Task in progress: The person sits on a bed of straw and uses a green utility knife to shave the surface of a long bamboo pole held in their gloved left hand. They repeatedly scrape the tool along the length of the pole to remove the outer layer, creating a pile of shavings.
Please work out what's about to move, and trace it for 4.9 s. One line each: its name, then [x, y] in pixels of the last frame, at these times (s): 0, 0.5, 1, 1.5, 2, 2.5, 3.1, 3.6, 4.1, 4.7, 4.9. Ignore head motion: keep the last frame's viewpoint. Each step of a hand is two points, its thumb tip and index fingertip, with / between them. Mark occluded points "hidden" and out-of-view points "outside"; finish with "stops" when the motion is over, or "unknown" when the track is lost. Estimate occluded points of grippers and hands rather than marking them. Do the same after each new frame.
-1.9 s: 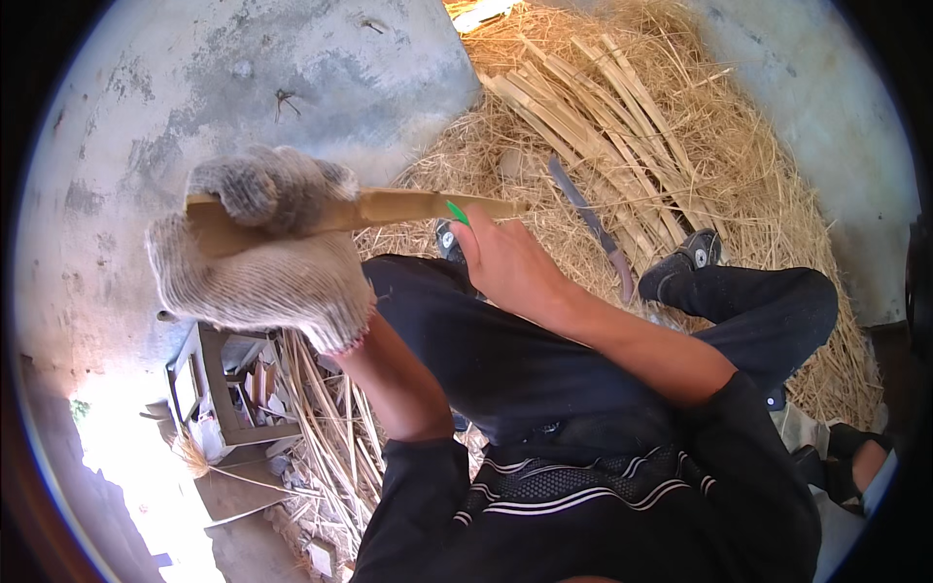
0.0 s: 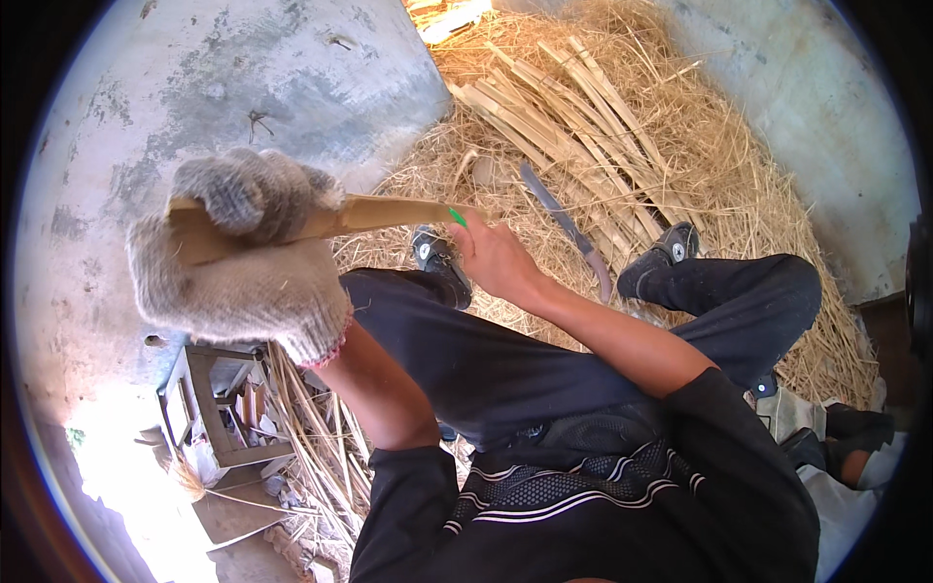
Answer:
long split bamboo pole: [347, 214] [328, 195] [330, 191] [321, 196] [326, 210] [340, 220] [334, 203] [322, 228] [334, 222] [343, 213] [344, 219]
green utility knife: [458, 217] [549, 188] [427, 216] [388, 220] [455, 234] [404, 141] [474, 96] [433, 243] [444, 240] [471, 232] [434, 241]
left hand: [143, 254]/[205, 191] [142, 224]/[196, 224] [142, 219]/[190, 194] [127, 228]/[187, 190] [139, 252]/[173, 186] [151, 270]/[205, 204] [150, 261]/[218, 203] [182, 294]/[188, 245] [197, 273]/[166, 264] [169, 266]/[164, 207] [214, 253]/[171, 252]
right hand: [463, 230]/[468, 221] [545, 204]/[549, 206] [430, 233]/[442, 227] [407, 254]/[404, 205] [462, 255]/[468, 235] [376, 202]/[391, 197] [463, 111]/[477, 111] [441, 273]/[444, 246] [455, 271]/[461, 246] [472, 262]/[479, 245] [444, 280]/[452, 256]

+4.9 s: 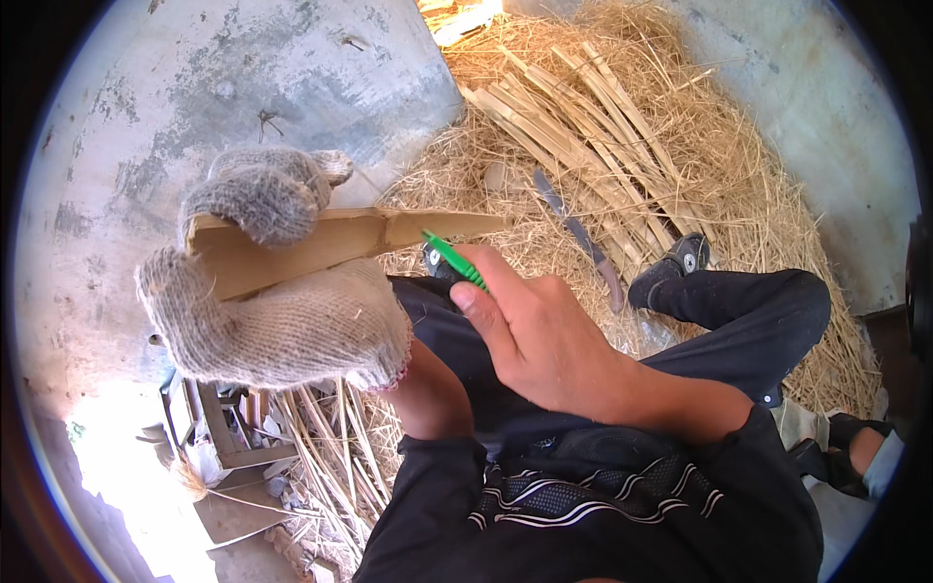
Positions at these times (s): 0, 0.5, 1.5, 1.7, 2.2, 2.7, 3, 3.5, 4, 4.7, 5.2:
long split bamboo pole: [357, 233] [355, 238] [355, 247] [355, 241] [344, 232] [340, 236] [343, 234] [334, 241] [341, 236] [348, 240] [349, 238]
green utility knife: [450, 257] [511, 252] [487, 259] [455, 268] [481, 241] [494, 239] [467, 237] [454, 243] [483, 243] [497, 249] [469, 243]
left hand: [220, 269]/[174, 265] [198, 305]/[182, 219] [185, 306]/[203, 216] [196, 292]/[192, 243] [160, 255]/[187, 196] [147, 331]/[195, 198] [183, 300]/[184, 221] [182, 275]/[198, 214] [163, 302]/[215, 210] [176, 310]/[200, 205] [157, 299]/[198, 208]
right hand: [461, 297]/[469, 271] [519, 283]/[524, 269] [486, 286]/[498, 281] [471, 294]/[478, 278] [480, 257]/[490, 245] [498, 250]/[507, 249] [467, 257]/[478, 249] [465, 261]/[479, 260] [486, 258]/[496, 253] [497, 266]/[507, 258] [480, 266]/[493, 260]

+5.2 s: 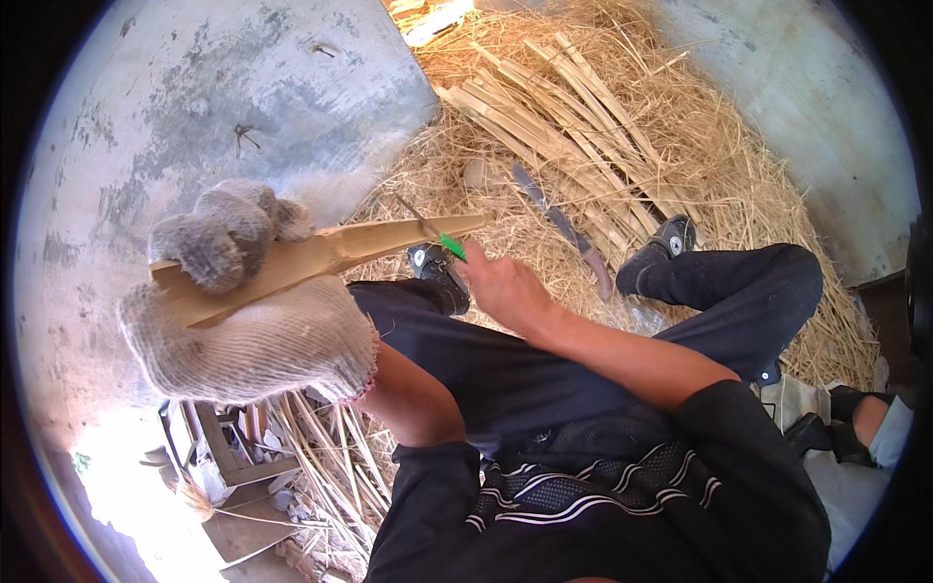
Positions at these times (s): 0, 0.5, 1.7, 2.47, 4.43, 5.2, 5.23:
long split bamboo pole: [327, 251] [321, 254] [349, 235] [357, 234] [497, 107] [406, 46] [389, 54]
green utility knife: [450, 245] [447, 243] [465, 233] [464, 222] outside [455, 69] [446, 92]
left hand: [149, 324]/[180, 233] [149, 348]/[177, 245] [145, 283]/[178, 207] [160, 245]/[209, 231] [368, 334]/[393, 315] outside outside
right hand: [463, 267]/[476, 261] [453, 264]/[467, 258] [466, 247]/[478, 242] [466, 231]/[475, 234] outside [436, 93]/[407, 93] [433, 117]/[404, 116]

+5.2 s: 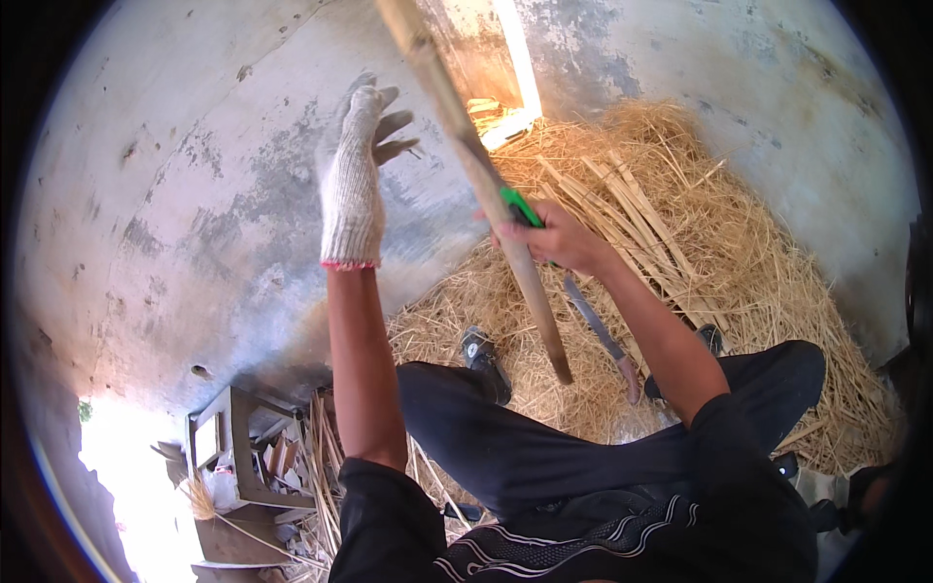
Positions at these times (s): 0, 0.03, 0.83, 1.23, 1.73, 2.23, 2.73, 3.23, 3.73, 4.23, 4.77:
long split bamboo pole: [483, 182] [470, 187] [471, 247] [410, 231] [402, 317] [469, 382] [477, 365] [484, 376] [502, 336] [491, 343] [491, 340]
green utility knife: [516, 206] [509, 223] [561, 317] [483, 281] [518, 294] [498, 388] [494, 380] [498, 384] [542, 354] [525, 365] [531, 357]
left hand: [359, 97]/[369, 85] [347, 102]/[368, 89] [253, 201]/[299, 191] [239, 173]/[279, 140] [231, 300]/[260, 345] [301, 482]/[367, 488] [308, 461]/[375, 476] [296, 481]/[359, 499] [351, 372]/[401, 412] [335, 408]/[390, 420] [344, 402]/[401, 409]
right hand: [501, 225]/[480, 218] [497, 243]/[477, 236] [535, 322]/[543, 310] [479, 287]/[494, 271] [513, 311]/[519, 297] [518, 406]/[521, 389] [515, 400]/[520, 382] [509, 401]/[506, 380] [538, 369]/[544, 364] [526, 376]/[528, 371] [531, 371]/[541, 368]

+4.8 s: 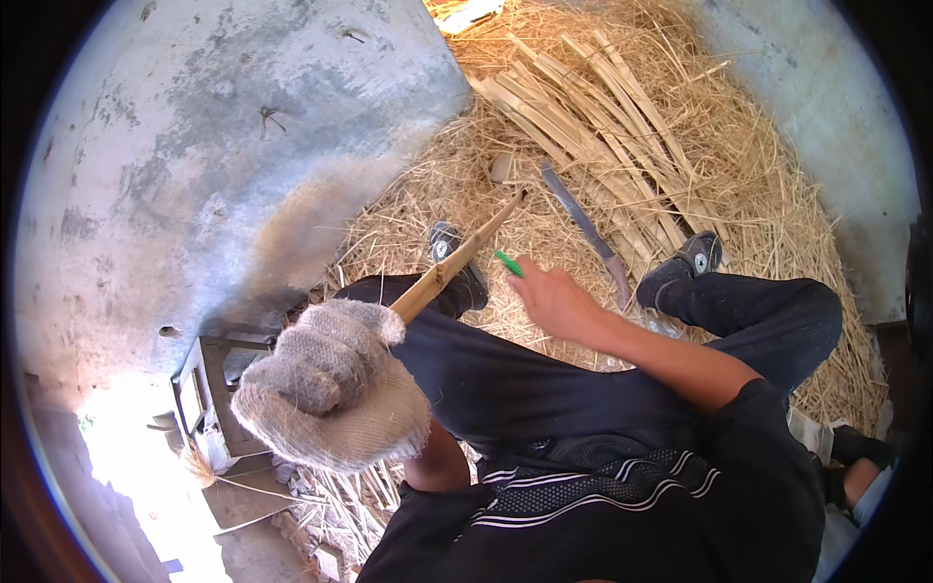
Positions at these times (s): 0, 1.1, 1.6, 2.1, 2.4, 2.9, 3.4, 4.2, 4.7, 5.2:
long split bamboo pole: [445, 270] [382, 276] [377, 281] [385, 274] [375, 279] [371, 287] [369, 291] [348, 232] [349, 220] [354, 225]
green utility knife: [509, 264] [817, 515] [803, 520] [785, 526] [797, 518] [773, 526] [805, 518] [446, 244] [479, 231] [484, 222]
left hand: [235, 409]/[320, 395] [246, 399]/[314, 393] [241, 399]/[309, 401] [235, 399]/[308, 399] [237, 407]/[301, 392] [238, 397]/[301, 396] [236, 398]/[301, 398] [176, 252]/[225, 289] [169, 225]/[214, 273] [170, 239]/[221, 270]

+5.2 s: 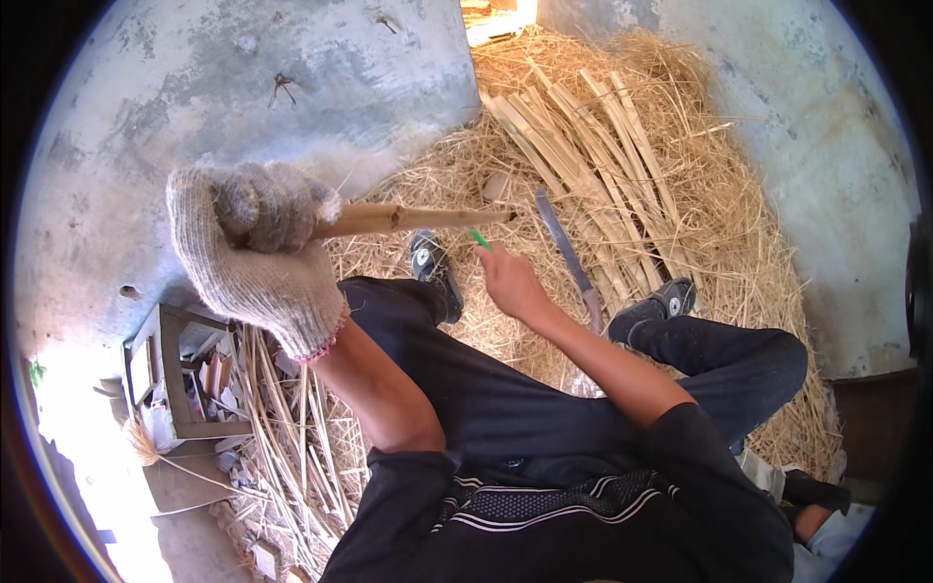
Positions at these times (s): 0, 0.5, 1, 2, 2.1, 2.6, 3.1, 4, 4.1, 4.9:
long split bamboo pole: [397, 219] [378, 233] [372, 237] [373, 234] [377, 237] [378, 265] [379, 262] [385, 257] [378, 256] [393, 253]
green utility knife: [480, 240] [456, 240] [472, 240] [425, 249] [425, 254] [441, 252] [447, 262] [461, 283] [459, 279] [456, 259]
left hand: [181, 185]/[232, 238] [177, 205]/[225, 253] [177, 222]/[223, 283] [165, 239]/[210, 294] [172, 241]/[213, 295] [204, 265]/[242, 310] [191, 265]/[232, 303] [122, 244]/[174, 320] [121, 247]/[162, 316] [128, 254]/[176, 332]
right hand: [477, 253]/[483, 263] [457, 251]/[463, 261] [474, 250]/[479, 260] [431, 262]/[438, 268] [423, 269]/[436, 279] [447, 264]/[453, 267] [444, 271]/[463, 281] [468, 308]/[479, 298] [466, 303]/[479, 297] [464, 279]/[475, 271]

